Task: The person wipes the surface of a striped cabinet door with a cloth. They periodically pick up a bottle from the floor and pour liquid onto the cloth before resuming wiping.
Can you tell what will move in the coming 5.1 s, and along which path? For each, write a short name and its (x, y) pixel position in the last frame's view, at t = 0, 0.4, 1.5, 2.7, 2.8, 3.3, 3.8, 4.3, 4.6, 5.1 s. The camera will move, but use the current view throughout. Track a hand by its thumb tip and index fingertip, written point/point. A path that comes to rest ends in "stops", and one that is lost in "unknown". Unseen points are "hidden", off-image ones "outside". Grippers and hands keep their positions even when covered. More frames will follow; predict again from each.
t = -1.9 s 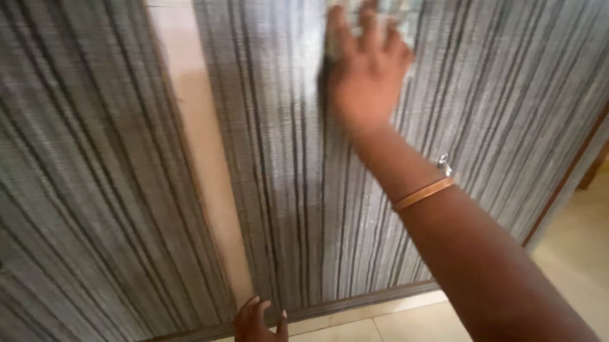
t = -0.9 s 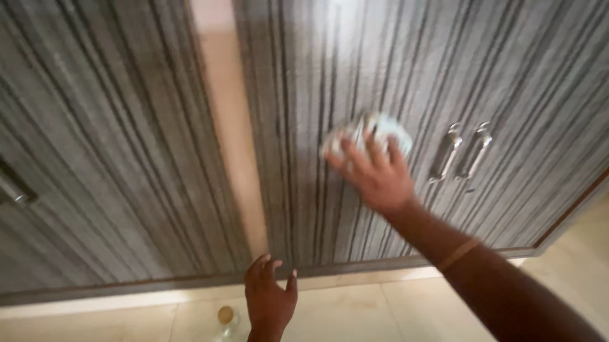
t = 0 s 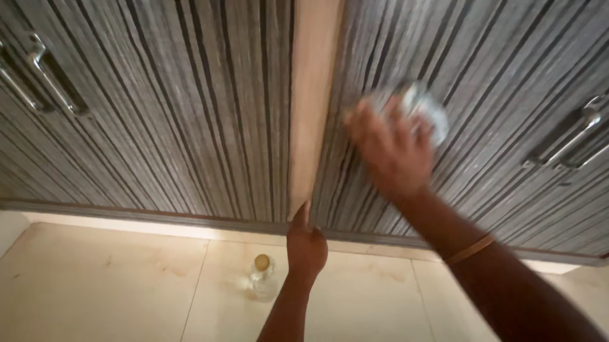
crumpled pale checked cloth: (402, 114) (360, 225) (452, 191) (497, 165) (489, 188) (575, 172) outside outside (546, 35) outside
left hand: (312, 228)/(306, 201) (320, 226)/(311, 199) (333, 229)/(322, 203) (337, 228)/(319, 208) (336, 229)/(318, 209) (330, 228)/(314, 207) stops
right hand: (375, 137)/(353, 114) (352, 243)/(338, 223) (431, 206)/(446, 180) (477, 180)/(489, 150) (470, 204)/(481, 175) (579, 175)/outside outside outside (554, 74)/(512, 48) (527, 27)/outside

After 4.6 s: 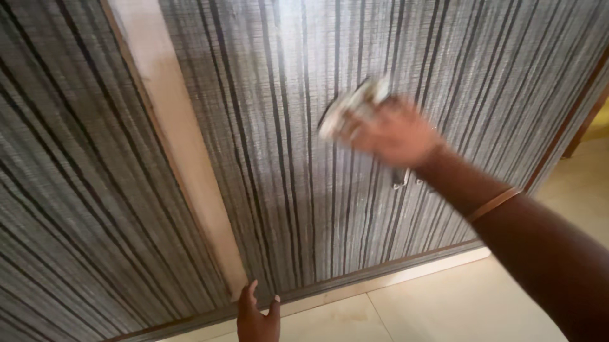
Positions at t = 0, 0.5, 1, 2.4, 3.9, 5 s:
crumpled pale checked cloth: (354, 109) (313, 87) outside hidden (348, 274) (319, 245)
left hand: (275, 298)/(253, 282) (278, 299)/(257, 284) (281, 296)/(259, 282) (258, 300)/(257, 290) (231, 291)/(244, 292) (238, 288)/(249, 289)
right hand: (372, 130)/(338, 121) (337, 110)/(312, 87) (429, 3)/outside unknown

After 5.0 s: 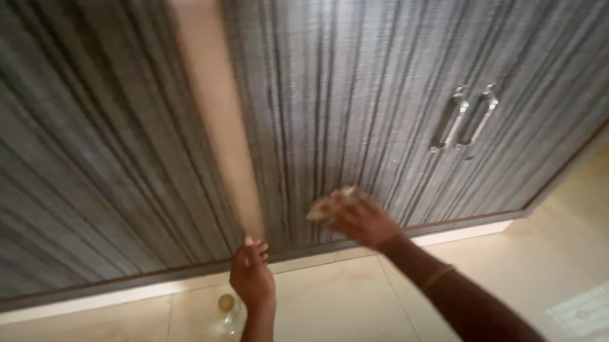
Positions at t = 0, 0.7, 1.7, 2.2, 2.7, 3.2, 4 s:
crumpled pale checked cloth: (333, 205) (305, 216) outside outside outside (278, 97) (288, 218)
left hand: (249, 241)/(259, 243) (249, 242)/(258, 243) (255, 242)/(262, 243) (258, 239)/(266, 243) (255, 246)/(260, 245) (248, 250)/(254, 251) (239, 248)/(249, 249)
right hand: (349, 217)/(325, 211) (293, 234)/(279, 218) outside outside outside (275, 123)/(227, 112) (277, 238)/(256, 229)

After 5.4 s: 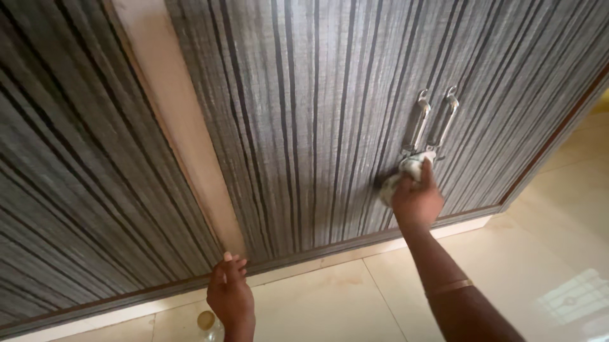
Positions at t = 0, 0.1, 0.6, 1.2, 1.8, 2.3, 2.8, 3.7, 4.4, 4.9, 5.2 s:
crumpled pale checked cloth: (405, 175) (400, 178) (354, 108) outside outside (166, 13) (232, 105) (272, 255) (309, 297) (298, 294) (271, 295)
left hand: (228, 256)/(239, 259) (230, 255)/(240, 258) (236, 261)/(240, 261) (234, 258)/(241, 266) (231, 262)/(239, 264) (225, 267)/(233, 268) (222, 267)/(230, 267) (214, 267)/(224, 268) (283, 281)/(287, 265) (304, 288)/(302, 275) (277, 287)/(270, 274)
right hand: (402, 178)/(419, 164) (394, 182)/(406, 164) (352, 143)/(329, 115) outside outside (197, 12)/(158, 1) (213, 125)/(190, 117) (255, 279)/(242, 268) (326, 283)/(313, 265) (354, 259)/(357, 245) (407, 146)/(446, 128)

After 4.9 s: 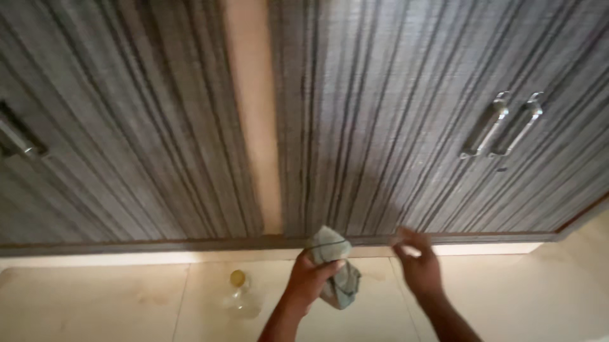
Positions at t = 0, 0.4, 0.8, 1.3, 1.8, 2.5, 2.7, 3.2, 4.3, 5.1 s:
crumpled pale checked cloth: (333, 266) (308, 261) (331, 256) (321, 83) (333, 82) (330, 64) (341, 74) outside outside outside
left hand: (340, 261)/(339, 249) (315, 255)/(310, 242) (339, 248)/(332, 232) (323, 110)/(305, 55) (332, 96)/(313, 44) (341, 97)/(354, 49) (333, 111)/(377, 80) outside outside (517, 14)/(547, 4)
right hand: (394, 246)/(398, 233) (482, 139)/(534, 126) (478, 114)/(533, 99) (469, 113)/(508, 120) (458, 115)/(497, 122) (462, 115)/(500, 122) (463, 115)/(500, 122) (465, 116)/(501, 123) (473, 117)/(515, 117) (484, 115)/(534, 115)

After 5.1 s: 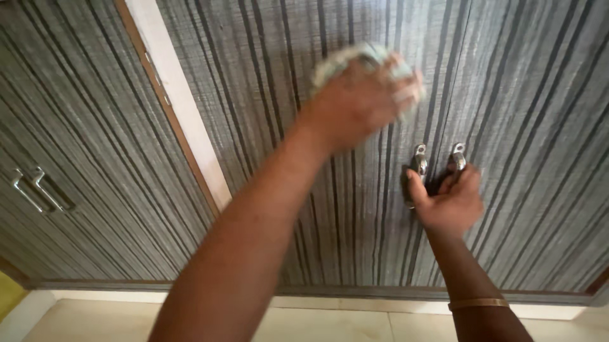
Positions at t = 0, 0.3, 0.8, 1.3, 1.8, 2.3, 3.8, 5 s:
crumpled pale checked cloth: (366, 76) (343, 83) (303, 95) (304, 182) (311, 206) (315, 241) (294, 172) outside

